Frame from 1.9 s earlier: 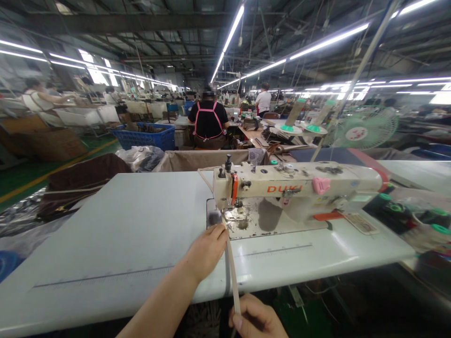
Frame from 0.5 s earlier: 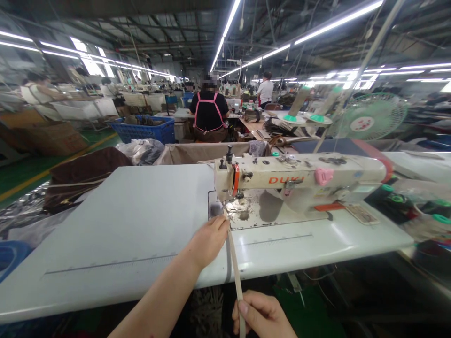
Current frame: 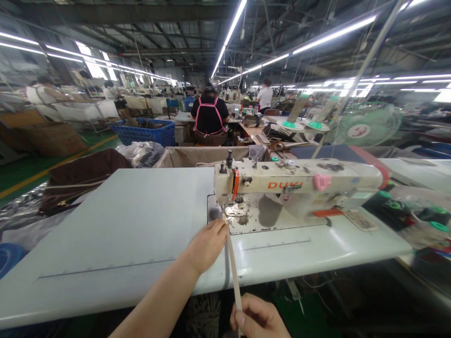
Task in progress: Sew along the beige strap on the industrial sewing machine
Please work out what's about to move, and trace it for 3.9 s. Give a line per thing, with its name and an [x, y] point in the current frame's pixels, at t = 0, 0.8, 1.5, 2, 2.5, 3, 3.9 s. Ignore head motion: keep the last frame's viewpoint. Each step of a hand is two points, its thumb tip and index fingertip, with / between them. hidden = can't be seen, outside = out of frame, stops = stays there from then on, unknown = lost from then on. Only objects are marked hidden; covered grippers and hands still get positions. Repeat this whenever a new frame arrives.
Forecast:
right hand: [233, 315]/[232, 328] [233, 297]/[229, 310] [234, 300]/[231, 324] [234, 305]/[228, 324] [232, 289]/[228, 297] [236, 310]/[234, 327] [237, 309]/[235, 337]

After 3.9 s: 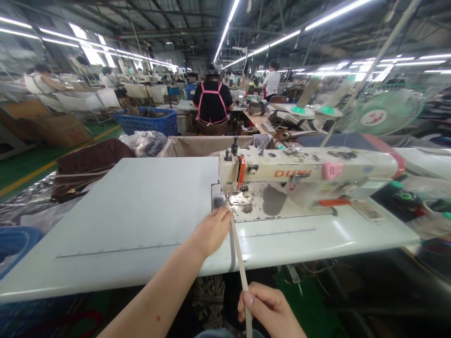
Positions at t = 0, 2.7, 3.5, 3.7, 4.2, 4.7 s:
beige strap: [240, 258] [238, 248] stops

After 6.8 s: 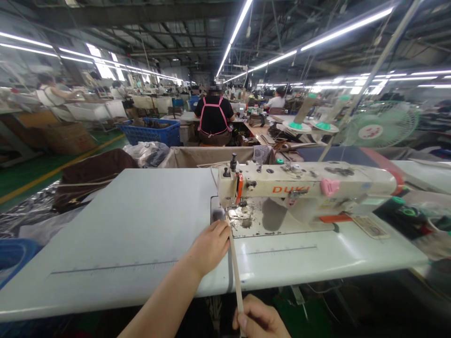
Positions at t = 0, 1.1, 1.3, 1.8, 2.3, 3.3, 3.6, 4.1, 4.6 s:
beige strap: [235, 267] [232, 260] [233, 259] [235, 268] [234, 267] [235, 268] [235, 266] [235, 265] [235, 257]

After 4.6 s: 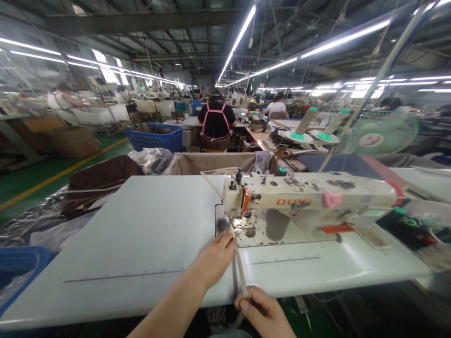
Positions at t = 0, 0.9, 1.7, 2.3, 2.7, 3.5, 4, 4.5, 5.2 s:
right hand: [238, 298]/[238, 309] [243, 301]/[239, 322] [241, 307]/[239, 327] [240, 295]/[234, 309] [242, 301]/[237, 320] [243, 303]/[237, 323] [239, 311]/[239, 319] [243, 299]/[239, 317] [243, 301]/[239, 321]

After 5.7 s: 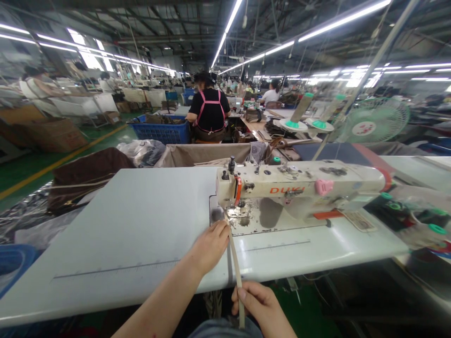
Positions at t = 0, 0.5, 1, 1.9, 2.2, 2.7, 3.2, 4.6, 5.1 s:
right hand: [237, 287]/[232, 301] [234, 285]/[230, 292] [236, 281]/[233, 295] [237, 283]/[233, 302] [235, 289]/[232, 307] [235, 284]/[229, 290] [237, 284]/[233, 299] [232, 289]/[232, 292] [236, 284]/[232, 294]

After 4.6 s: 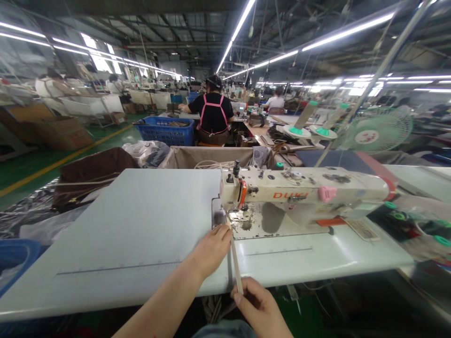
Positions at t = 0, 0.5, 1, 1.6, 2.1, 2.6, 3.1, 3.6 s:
right hand: [234, 294]/[232, 297] [238, 289]/[233, 299] [239, 289]/[234, 305] [238, 292]/[233, 308] [233, 295]/[230, 295] [238, 288]/[234, 303] stops

